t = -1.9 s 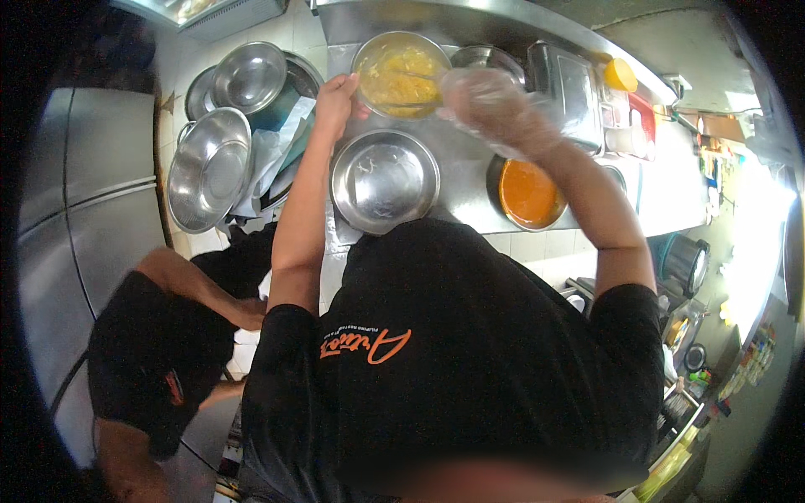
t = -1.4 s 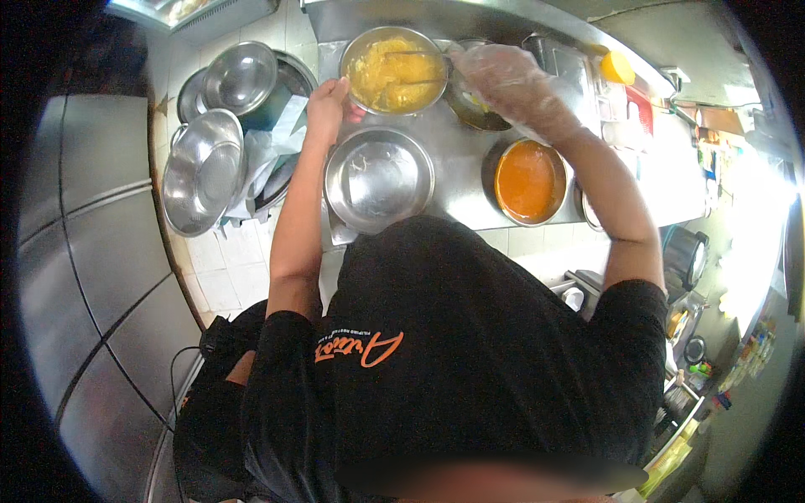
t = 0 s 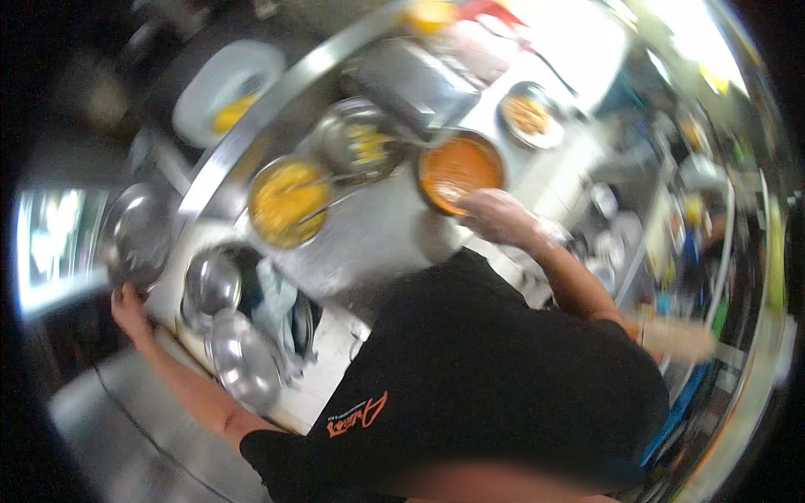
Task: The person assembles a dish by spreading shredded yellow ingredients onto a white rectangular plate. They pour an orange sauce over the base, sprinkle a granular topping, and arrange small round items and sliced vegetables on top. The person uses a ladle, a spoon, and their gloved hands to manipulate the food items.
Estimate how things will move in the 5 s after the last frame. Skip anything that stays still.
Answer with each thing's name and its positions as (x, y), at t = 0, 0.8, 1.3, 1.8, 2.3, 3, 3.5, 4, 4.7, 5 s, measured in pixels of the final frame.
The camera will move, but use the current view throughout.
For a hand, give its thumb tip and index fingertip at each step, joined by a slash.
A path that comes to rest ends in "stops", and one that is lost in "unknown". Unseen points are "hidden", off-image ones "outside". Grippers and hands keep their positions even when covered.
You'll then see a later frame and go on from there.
steel mixing bowl with yellow residue: (289, 201) (289, 201) (289, 201) (289, 201) (285, 206) (241, 252) (317, 267) (318, 269) (315, 262) (312, 268)
metal tongs: (333, 194) (333, 194) (333, 194) (333, 194) (333, 194) (333, 194) (333, 194) (337, 243) (341, 241) (356, 235)
white rectangular plate: hidden hidden hidden (603, 90) (541, 154) (375, 273) (371, 279) stops
yellow noodles: (288, 201) (288, 201) (288, 201) (288, 201) (289, 208) (241, 258) (316, 271) (321, 276) (318, 270) (317, 283)
left hand: (128, 280)/(130, 278) (116, 130)/(111, 118) (452, 248)/(437, 244) (378, 304)/(380, 307) (246, 224)/(246, 235) (220, 283)/(229, 289) (284, 298)/(290, 308) (287, 292)/(288, 302) (287, 280)/(285, 292) (285, 286)/(282, 296)
right hand: (462, 221)/(460, 206) (583, 130)/(577, 135) (557, 90)/(558, 89) (620, 128)/(616, 126) (611, 173)/(601, 150) (438, 258)/(429, 242) (371, 219)/(355, 201) (375, 237)/(360, 210) (376, 231)/(345, 209) (406, 236)/(390, 220)

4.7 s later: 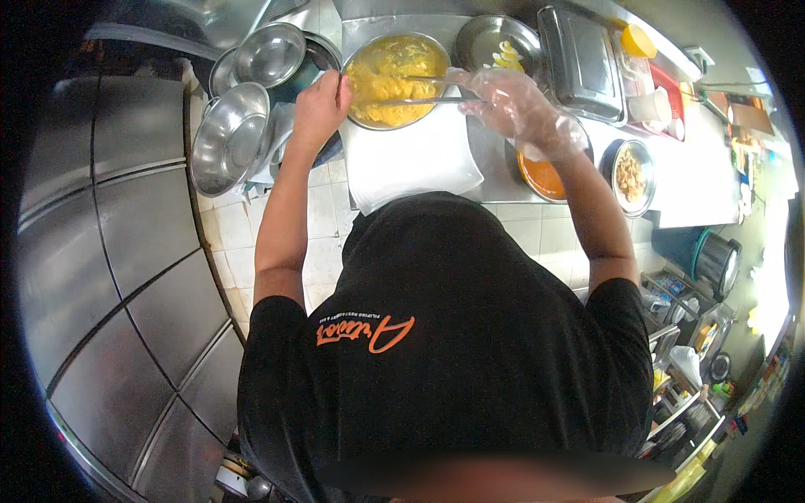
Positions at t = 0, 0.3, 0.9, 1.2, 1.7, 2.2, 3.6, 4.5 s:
steel mixing bowl with yellow residue: (396, 80) (390, 81) (394, 94) (402, 95) (406, 91) (410, 86) (365, 79) (375, 64)
metal tongs: (430, 91) (443, 102) (466, 118) (463, 99) (459, 89) (451, 86) (460, 128) (429, 118)
yellow noodles: (391, 88) (382, 94) (387, 105) (397, 105) (409, 118) (414, 120) (408, 132) (405, 137)
left hand: (348, 82)/(336, 89) (342, 84)/(330, 90) (350, 92)/(337, 99) (357, 94)/(342, 101) (362, 100)/(346, 108) (363, 102)/(349, 107) (319, 77)/(304, 90) (316, 78)/(303, 92)
right hand: (472, 106)/(466, 67) (485, 138)/(480, 118) (501, 155)/(499, 139) (486, 124)/(493, 96) (487, 111)/(478, 85) (488, 110)/(474, 83) (505, 147)/(496, 115) (473, 131)/(458, 110)

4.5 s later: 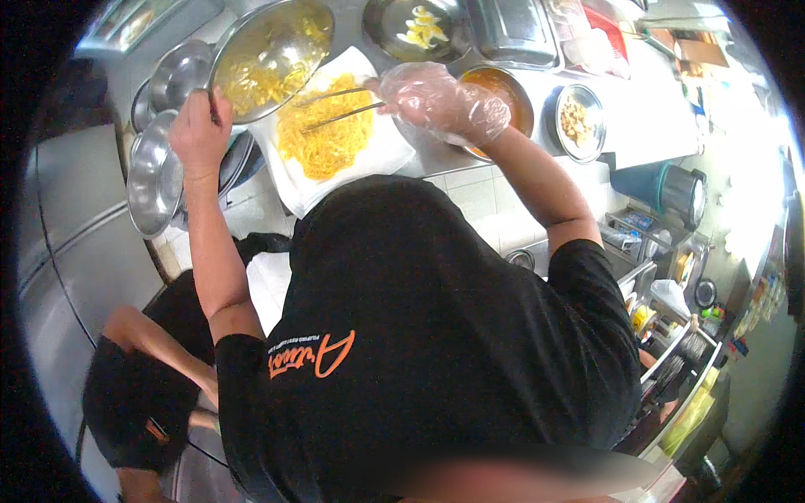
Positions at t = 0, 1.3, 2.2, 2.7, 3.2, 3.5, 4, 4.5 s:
steel mixing bowl with yellow residue: (272, 59) (281, 65) (284, 70) (266, 61) (288, 63) (301, 62) (318, 69) (309, 45)
metal tongs: (352, 102) (353, 88) (362, 135) (370, 119) (351, 76) (348, 50) (337, 67) (324, 50)
left hand: (226, 87)/(214, 105) (227, 79)/(212, 101) (235, 82)/(220, 98) (214, 84)/(203, 99) (225, 68)/(218, 87) (232, 65)/(227, 83) (273, 68)/(259, 81) (247, 61)/(242, 76)
right hand: (400, 107)/(380, 87) (392, 105)/(379, 69) (405, 142)/(382, 114) (420, 130)/(410, 100) (390, 112)/(390, 77) (406, 84)/(411, 48) (379, 75)/(376, 68) (372, 68)/(366, 55)

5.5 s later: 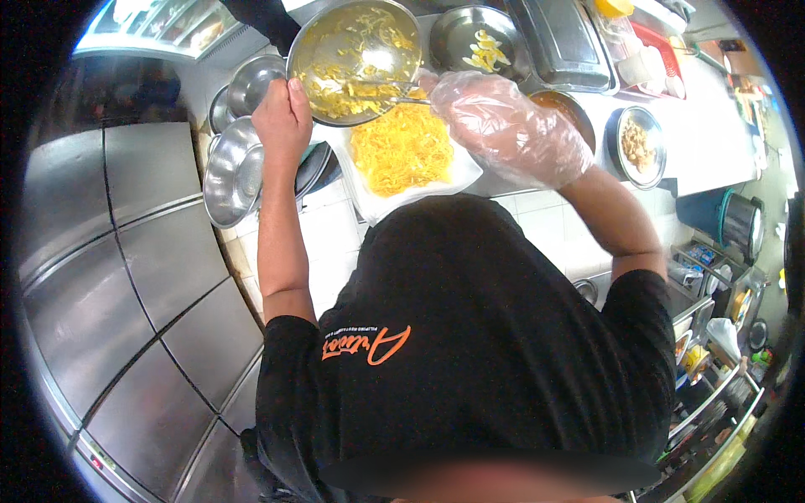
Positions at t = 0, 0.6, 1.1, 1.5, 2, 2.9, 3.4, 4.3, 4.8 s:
steel mixing bowl with yellow residue: (355, 60) (360, 64) (368, 76) (365, 77) (366, 68) (363, 66) (374, 77) (383, 90) (395, 91)
metal tongs: (396, 92) (388, 122) (427, 50) (420, 78) (410, 76) (376, 83) (418, 87) (428, 109) (430, 109)
left hand: (298, 81)/(293, 96) (314, 92)/(302, 107) (320, 94)/(306, 107) (321, 98)/(308, 113) (310, 87)/(298, 104) (299, 82)/(289, 101) (321, 94)/(304, 113) (332, 116)/(316, 131) (349, 116)/(332, 128)
right hand: (461, 117)/(425, 91) (411, 140)/(414, 120) (486, 73)/(461, 39) (481, 101)/(454, 69) (469, 75)/(448, 62) (447, 74)/(400, 63) (475, 107)/(460, 91) (474, 131)/(455, 109) (478, 111)/(470, 99)

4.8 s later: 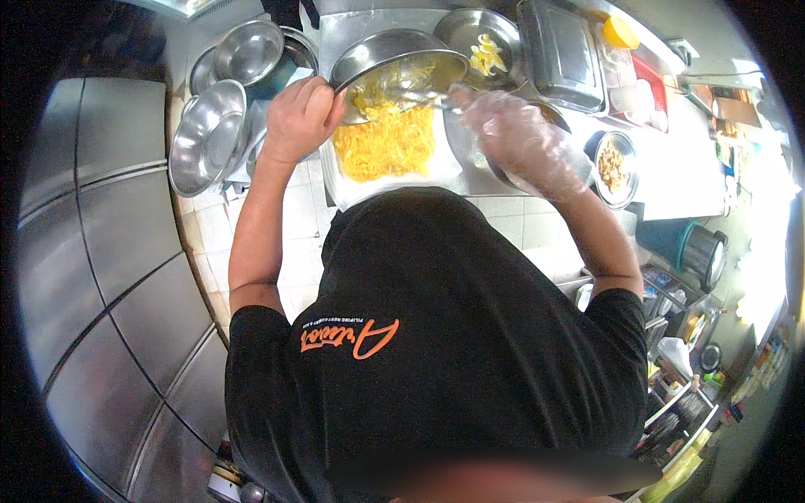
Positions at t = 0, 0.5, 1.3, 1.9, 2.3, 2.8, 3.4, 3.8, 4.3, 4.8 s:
steel mixing bowl with yellow residue: (398, 73) (397, 68) (398, 63) (401, 59) (373, 55) outside outside outside hidden hidden
metal tongs: (428, 98) (429, 89) (429, 88) (430, 106) (418, 111) (434, 120) (580, 86) (602, 89) (480, 96) (410, 86)
white rectangular plate: (389, 145) (389, 145) (389, 145) (389, 145) (389, 145) (389, 145) (389, 145) (389, 145) (386, 127) (382, 130)
left hand: (344, 91)/(325, 99) (341, 85)/(324, 94) (344, 86)/(326, 91) (350, 77)/(332, 84) (319, 70)/(302, 84) outside outside outside (330, 87)/(306, 96) (322, 111)/(318, 118)
right hand: (476, 108)/(469, 95) (455, 128)/(459, 101) (459, 120)/(458, 98) (457, 131)/(455, 109) (454, 134)/(454, 105) (459, 162)/(465, 135) (623, 134)/(577, 101) (634, 120)/(598, 117) (518, 132)/(520, 92) (448, 92)/(439, 80)

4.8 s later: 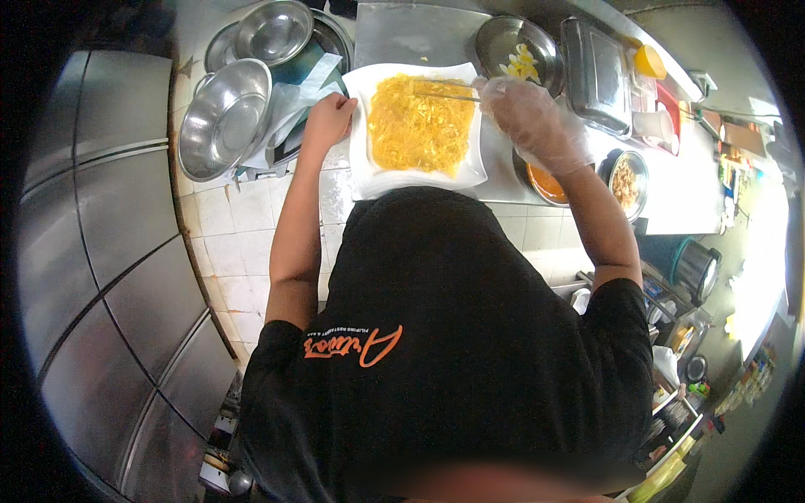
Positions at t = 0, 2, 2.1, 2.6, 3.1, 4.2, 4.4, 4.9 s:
metal tongs: (455, 91) (438, 123) (429, 133) (440, 95) (474, 142) (404, 99) (361, 80) (328, 106)
left hand: (352, 102)/(346, 108) (326, 132)/(337, 123) (324, 135)/(329, 129) (360, 130)/(350, 130) (348, 130)/(339, 131) (416, 102)/(423, 102) (372, 88)/(373, 88) (341, 112)/(337, 105)
right hand: (493, 103)/(485, 89) (471, 133)/(467, 126) (461, 137)/(464, 133) (470, 104)/(469, 99) (514, 158)/(510, 150) (547, 169)/(550, 167) (578, 190)/(576, 196) (563, 209)/(562, 214)

